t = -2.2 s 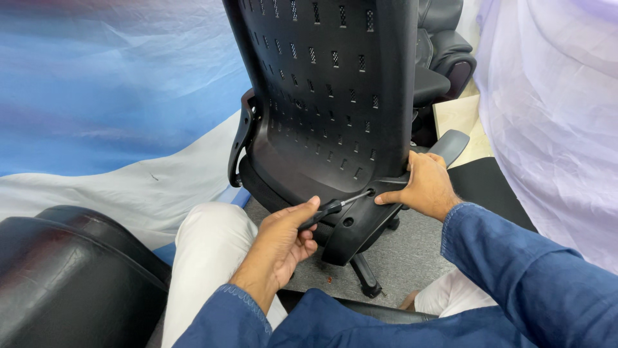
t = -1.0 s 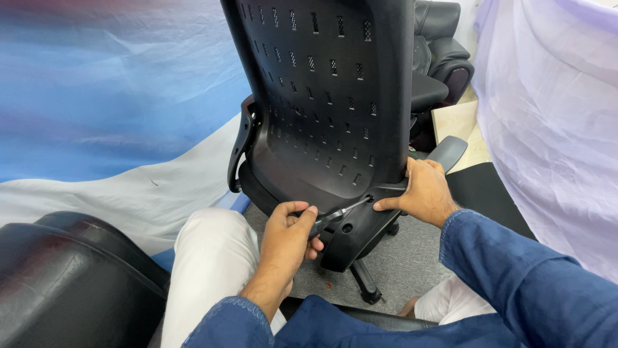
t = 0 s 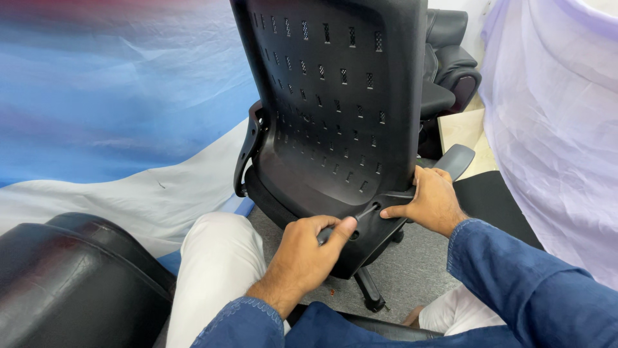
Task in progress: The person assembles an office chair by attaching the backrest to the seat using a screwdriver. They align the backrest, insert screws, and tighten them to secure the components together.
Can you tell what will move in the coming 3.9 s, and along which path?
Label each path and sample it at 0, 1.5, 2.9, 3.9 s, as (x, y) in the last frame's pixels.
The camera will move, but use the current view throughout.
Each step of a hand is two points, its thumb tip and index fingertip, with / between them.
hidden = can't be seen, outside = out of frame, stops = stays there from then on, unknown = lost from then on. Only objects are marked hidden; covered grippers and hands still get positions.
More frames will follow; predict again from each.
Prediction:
left hand: (348, 226)/(342, 233) (331, 216)/(337, 241) (347, 242)/(352, 218) (333, 244)/(331, 221)

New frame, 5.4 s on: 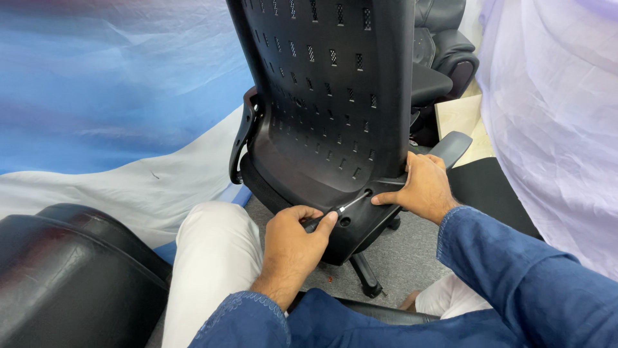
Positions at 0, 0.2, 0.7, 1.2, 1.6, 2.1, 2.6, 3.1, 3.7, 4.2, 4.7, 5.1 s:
black-handled screwdriver: (334, 214) (335, 215) (337, 210) (340, 219) (334, 209) (333, 206) (342, 203) (348, 172) (359, 170) (367, 163) (362, 162) (377, 181)
black office chair with slotted backrest: (323, 135) (323, 138) (323, 136) (322, 135) (322, 136) (321, 134) (323, 133) (335, 134) (337, 130) (341, 125) stops
left hand: (329, 219)/(322, 219) (317, 217)/(318, 214) (321, 202)/(328, 221) (343, 236)/(332, 220) (312, 193)/(307, 209) (320, 202)/(320, 214) (332, 206)/(329, 203) (342, 184)/(335, 171) (347, 182)/(347, 174) (355, 177)/(354, 168) (357, 183)/(352, 171) (327, 176)/(295, 193)
right hand: (375, 205)/(395, 174) (375, 207)/(397, 176) (375, 205)/(396, 174) (373, 203)/(393, 169) (373, 203)/(394, 172) (374, 203)/(395, 171) (386, 199)/(400, 167) (421, 181)/(423, 144) (426, 167)/(439, 119) (382, 165)/(404, 161) (350, 167)/(347, 171) (366, 181)/(364, 184)

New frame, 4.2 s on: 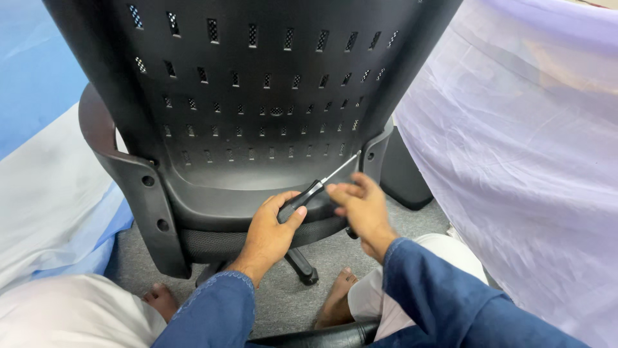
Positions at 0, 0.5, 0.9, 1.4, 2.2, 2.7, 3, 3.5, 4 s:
black-handled screwdriver: (315, 189) (308, 188) (327, 204) (331, 194) (324, 184) (317, 209) (318, 229) (313, 262) (298, 276)
black office chair with slotted backrest: (273, 143) (273, 143) (277, 144) (274, 138) (275, 122) (286, 121) (281, 129) stops
left hand: (304, 210)/(299, 195) (307, 217)/(296, 199) (267, 213)/(224, 238) (268, 207)/(208, 228) (274, 203)/(218, 209) (270, 220)/(258, 226) (263, 238)/(257, 243) (249, 281)/(244, 283) (263, 292)/(258, 291)
right hand: (333, 187)/(353, 174) (295, 198)/(291, 202) (315, 208)/(312, 210) (318, 195)/(314, 197) (311, 190)/(309, 189) (303, 218)/(309, 224) (299, 227)/(306, 249) (300, 274)/(296, 270) (287, 286)/(286, 285)

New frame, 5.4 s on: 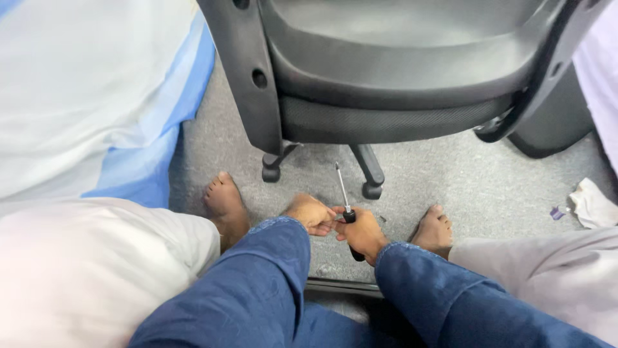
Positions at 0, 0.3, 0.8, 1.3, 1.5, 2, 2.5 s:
black-handled screwdriver: (349, 215) (370, 205) (420, 168) (406, 122) (412, 135) (423, 198) (401, 192)
black office chair with slotted backrest: (391, 39) (391, 39) outside outside (472, 19) (513, 52) (507, 60)
small metal screw: hidden (349, 209) (351, 176) (353, 123) (349, 136) (347, 184) (337, 190)
left hand: (330, 222)/(331, 221) (350, 207)/(346, 208) (279, 6)/(210, 19) outside/(267, 29) (268, 45)/(286, 75) (296, 159)/(300, 143) (295, 160)/(294, 140)
right hand: (332, 226)/(330, 214) (342, 218)/(342, 209) (377, 174)/(370, 164) (357, 132)/(354, 124) (360, 140)/(352, 130) (351, 203)/(353, 180) (333, 206)/(353, 184)

